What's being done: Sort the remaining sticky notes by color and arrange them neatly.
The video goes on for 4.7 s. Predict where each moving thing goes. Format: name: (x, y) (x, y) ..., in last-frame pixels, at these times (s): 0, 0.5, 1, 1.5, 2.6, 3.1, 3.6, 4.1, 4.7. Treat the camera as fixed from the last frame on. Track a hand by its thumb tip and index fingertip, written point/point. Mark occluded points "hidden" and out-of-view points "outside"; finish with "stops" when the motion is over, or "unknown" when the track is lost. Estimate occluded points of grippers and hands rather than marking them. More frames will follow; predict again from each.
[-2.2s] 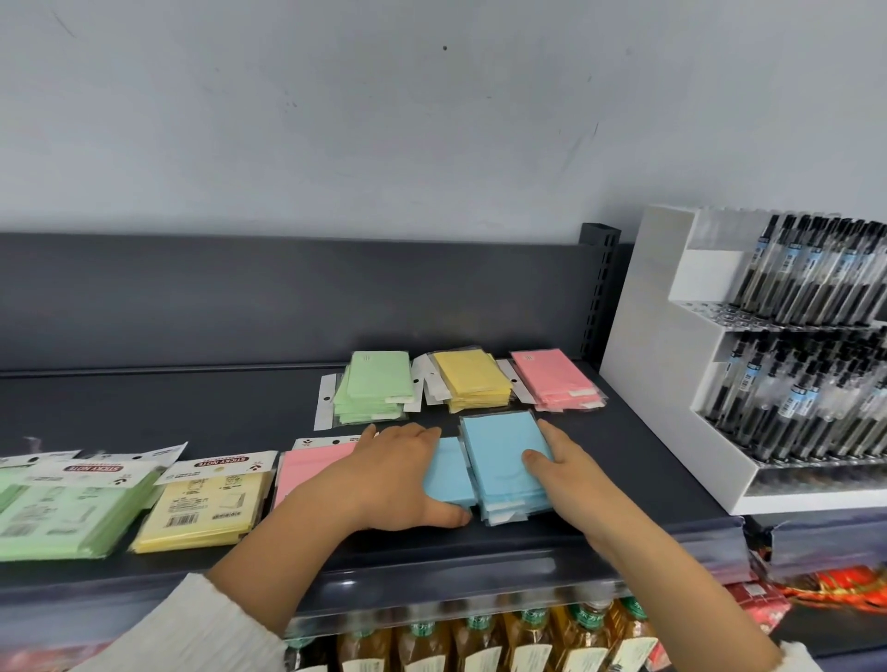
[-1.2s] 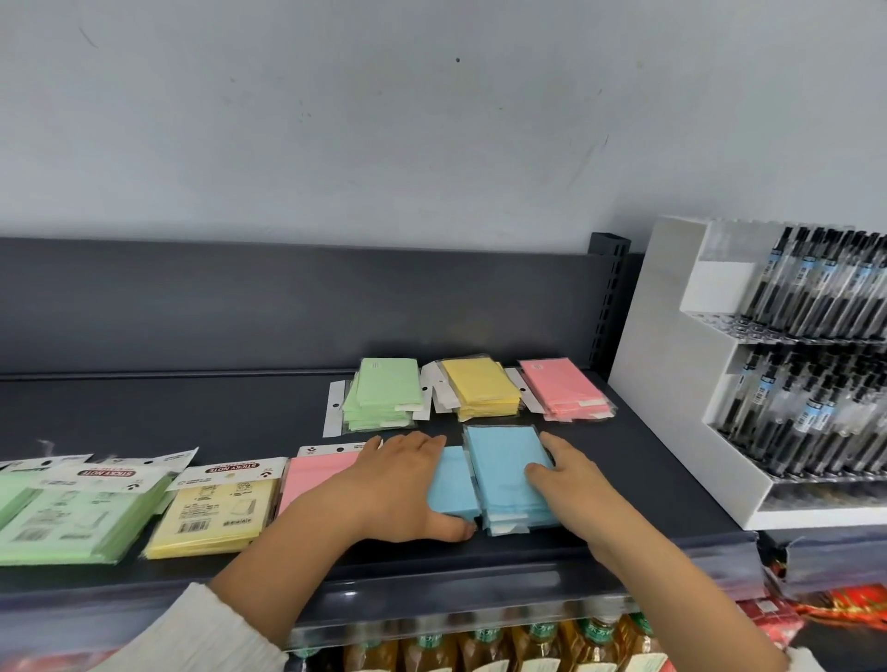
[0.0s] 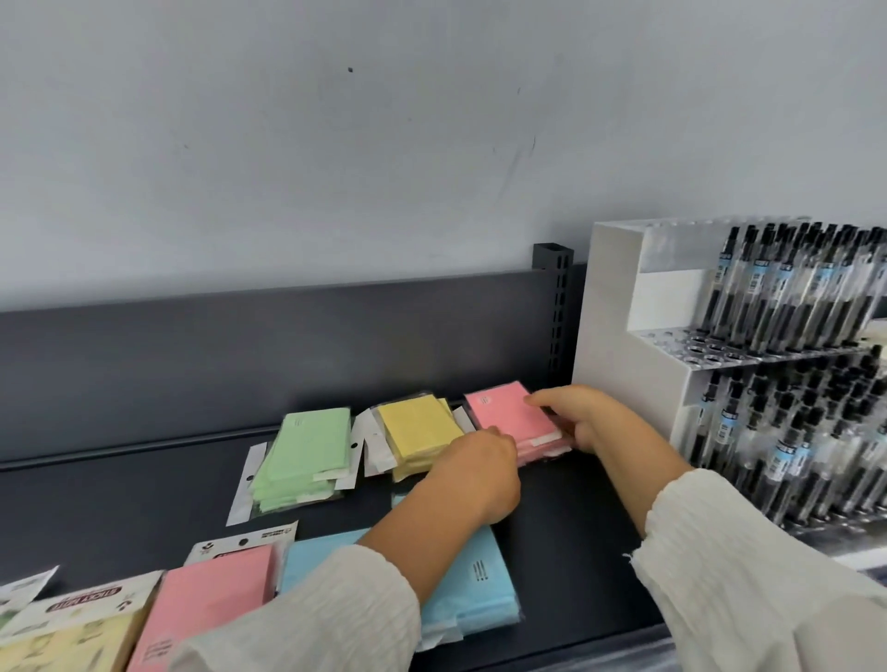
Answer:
large pink sticky note stack: (513, 418) (520, 380) (254, 396) outside outside (181, 413) (283, 403) (292, 392) (258, 365)
square pink sticky note stack: (208, 603) (208, 603) (208, 603) (208, 603) (208, 603) (208, 603) (224, 614) (219, 613) (116, 463)
left hand: (501, 458)/(500, 445) (502, 469)/(507, 435) (214, 412)/(246, 401) outside outside (114, 570)/(141, 466) outside/(241, 558) outside/(244, 554) (112, 453)/(149, 431)
right hand: (524, 404)/(529, 411) (526, 378)/(544, 368) (298, 379)/(325, 352) outside outside (225, 417)/(246, 398) (307, 411)/(321, 391) (315, 401)/(330, 382) (294, 374)/(293, 363)

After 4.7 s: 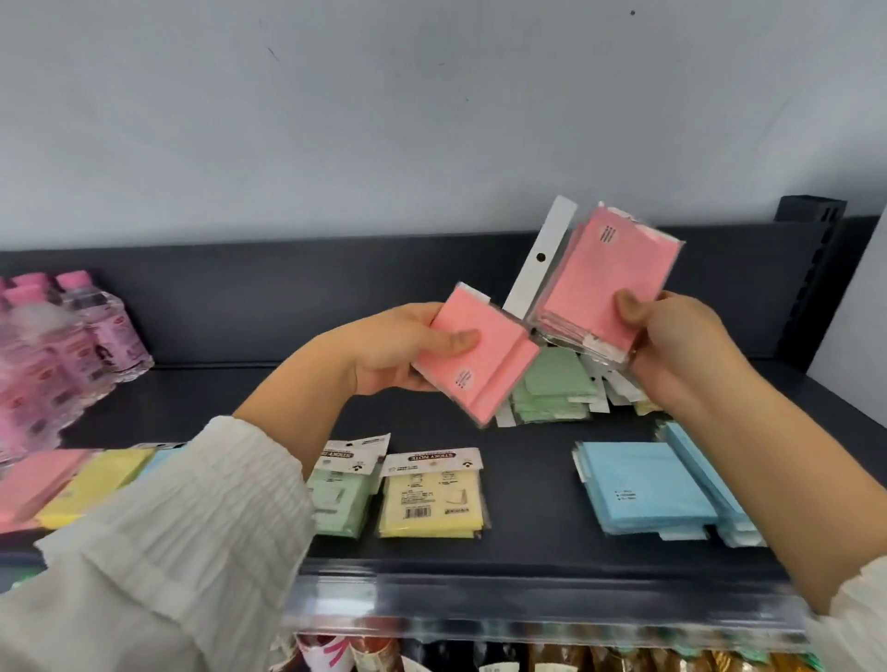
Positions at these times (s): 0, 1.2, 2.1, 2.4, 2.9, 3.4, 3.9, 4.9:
large pink sticky note stack: (604, 283) (247, 312) (199, 316) (166, 351) (171, 373) stops
square pink sticky note stack: (475, 353) (158, 414) (165, 423) (174, 423) (177, 430) (157, 433) (150, 417) (150, 417)
narrow yellow sticky note stack: (94, 485) (94, 485) (94, 485) (94, 485) (94, 485) (94, 485) (124, 489) (146, 479)
left hand: (477, 344)/(488, 334) (117, 400)/(144, 389) (86, 407)/(119, 409) (82, 421)/(115, 429) (93, 422)/(110, 438) (78, 416)/(109, 410) (77, 471)/(120, 443) (403, 469)/(422, 404)
right hand: (609, 297)/(610, 288) (246, 320)/(255, 307) (195, 322)/(217, 317) (165, 356)/(182, 355) (173, 372)/(194, 373) (146, 363)/(174, 364) (102, 467)/(167, 447) (481, 425)/(493, 392)

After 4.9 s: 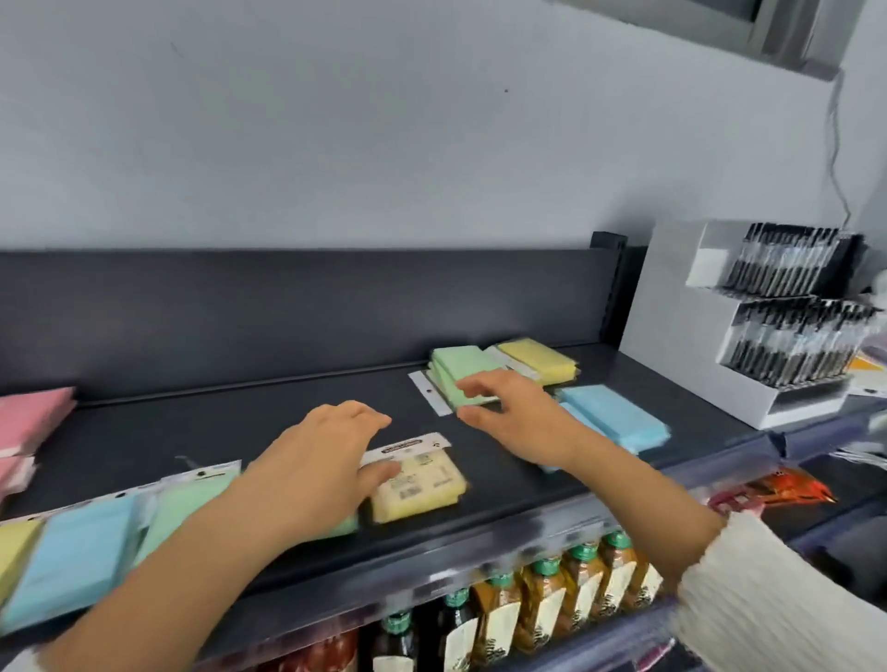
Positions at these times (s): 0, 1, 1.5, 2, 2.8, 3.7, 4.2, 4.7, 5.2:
square pink sticky note stack: (11, 475) (11, 475) (11, 475) (11, 475) (11, 475) (11, 475) (11, 475) outside outside
large yellow sticky note stack: (536, 360) (544, 359) (542, 357) (554, 288) (153, 383) (112, 430) (105, 450) (124, 438) (94, 456)
narrow yellow sticky note stack: (14, 554) (14, 554) (14, 554) (14, 554) (14, 554) (26, 569) (29, 575) (6, 592) (6, 592)
left hand: (410, 450)/(404, 395) (548, 372)/(521, 370) (545, 373)/(522, 368) (520, 290)/(496, 301) outside/(2, 433) outside/(27, 507) outside/(40, 520) outside outside
right hand: (456, 405)/(452, 380) (558, 342)/(558, 352) (540, 354)/(538, 357) (560, 283)/(554, 284) (169, 378)/(169, 371) (131, 420)/(150, 418) (118, 439)/(145, 433) (136, 431)/(148, 426) (112, 438)/(144, 429)

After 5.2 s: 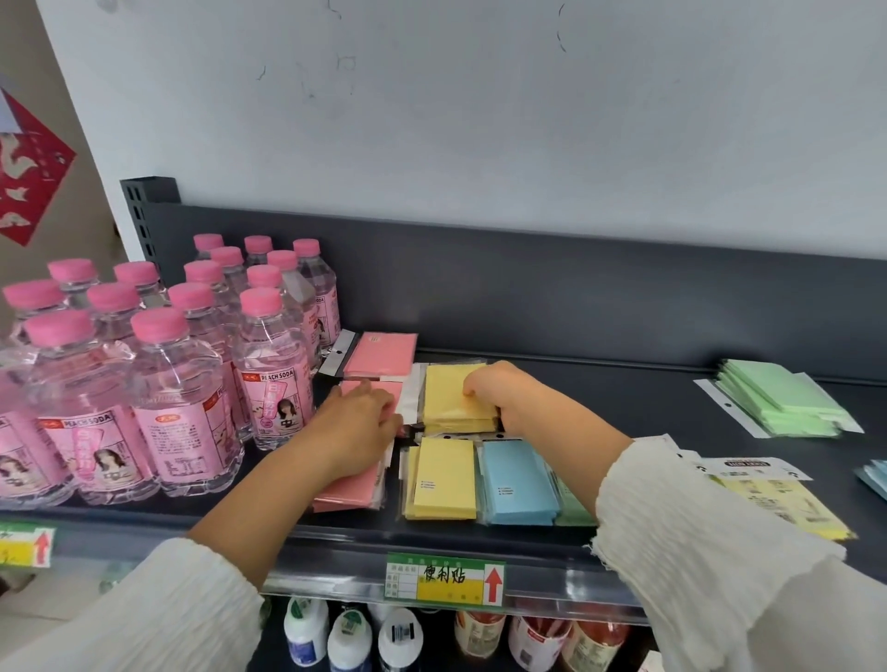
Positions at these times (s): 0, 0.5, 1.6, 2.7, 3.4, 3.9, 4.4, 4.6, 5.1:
square green sticky note stack with barcode: (660, 488) (660, 488) (748, 492) (777, 493) (701, 399) (616, 424) (634, 431) (646, 434) (664, 430)
narrow blue sticky note stack: (517, 479) (518, 479) (569, 481) (544, 502) (544, 502) (544, 502) (544, 496) (542, 495) (559, 490)
narrow green sticky note stack: (574, 502) (584, 483) (664, 490) (682, 495) (688, 500) stops
left hand: (400, 417)/(390, 425) (519, 537)/(510, 444) (582, 536)/(587, 446) (728, 541)/(675, 452) (689, 540)/(657, 476) (607, 438)/(590, 409) (623, 489)/(595, 452) (608, 485)/(593, 448) (829, 372)/(788, 380)
right hand: (472, 385)/(481, 381) (562, 512)/(529, 405) (749, 546)/(663, 416) (803, 538)/(722, 421) (706, 430)/(662, 332) (618, 451)/(578, 374) (635, 453)/(598, 376) (644, 452)/(609, 369) (857, 370)/(857, 362)

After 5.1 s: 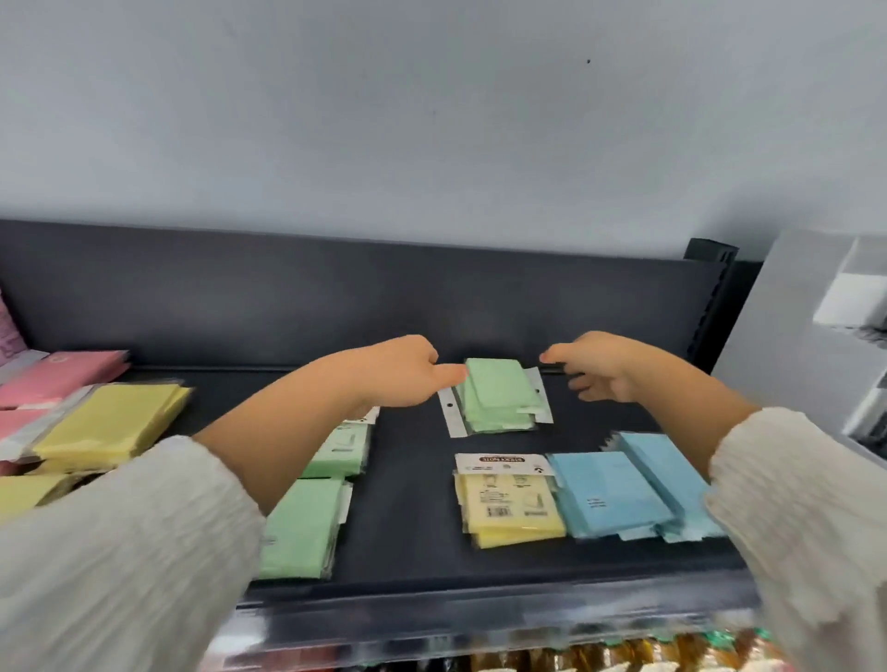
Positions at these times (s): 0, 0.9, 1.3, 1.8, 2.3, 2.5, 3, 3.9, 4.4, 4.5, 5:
large green sticky note stack: (499, 392) (517, 371) (515, 373) (455, 313) (335, 359) (340, 376) (341, 381) stops
square yellow sticky note stack with barcode: (509, 502) (509, 502) (509, 502) (509, 502) (509, 502) (509, 502) (509, 502) (509, 502) (493, 496) (501, 496) (366, 394)
left hand: (462, 367)/(433, 377) (533, 401)/(513, 372) (524, 405)/(497, 369) (443, 316)/(440, 314) (313, 365)/(320, 374) (318, 377)/(325, 388) (319, 374)/(306, 383) (517, 538)/(504, 453) (517, 560)/(490, 445) (512, 556)/(502, 433) (392, 422)/(312, 347)
right hand: (536, 362)/(558, 354) (525, 379)/(504, 354) (529, 408)/(508, 368) (458, 326)/(447, 317) (353, 361)/(349, 359) (353, 377)/(353, 376) (353, 375)/(369, 374) (599, 427)/(576, 393) (529, 452)/(500, 387) (516, 465)/(486, 377) (390, 415)/(370, 374)

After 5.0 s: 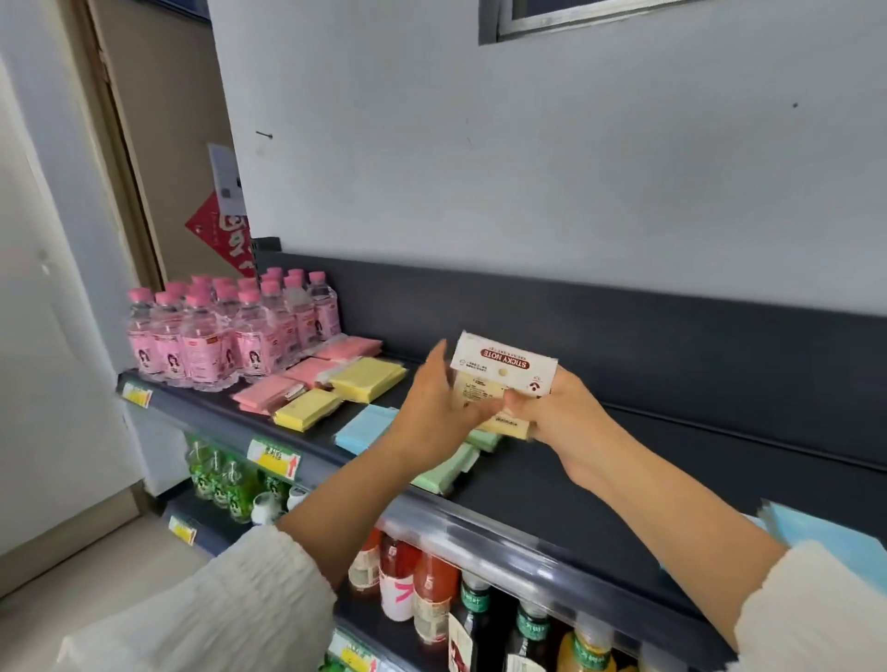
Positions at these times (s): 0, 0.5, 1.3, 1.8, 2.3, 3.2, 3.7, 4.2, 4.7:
large yellow sticky note stack: (367, 378) (367, 378) (381, 383) (408, 367) (408, 362) (408, 362) (408, 362) (408, 362) hidden
square yellow sticky note stack with barcode: (499, 385) (367, 351) (438, 318) (442, 359) (391, 399) (381, 388) (381, 388) hidden hidden
large blue sticky note stack: (829, 538) (829, 538) (829, 538) (829, 538) (829, 538) (829, 538) (829, 538) (829, 538) (856, 601)
left hand: (499, 398)/(463, 340) (312, 354)/(325, 343) (350, 395)/(382, 370) (377, 376)/(397, 356) (332, 364)/(338, 362) (384, 374)/(390, 376) (542, 490)/(561, 462) (699, 523)/(687, 467) (816, 560)/(739, 519)
right hand: (503, 396)/(497, 366) (344, 353)/(343, 333) (415, 312)/(414, 300) (414, 346)/(415, 343) (362, 381)/(366, 379) (403, 352)/(434, 353) (680, 516)/(707, 497) (837, 565)/(858, 530) (857, 534)/(878, 560)

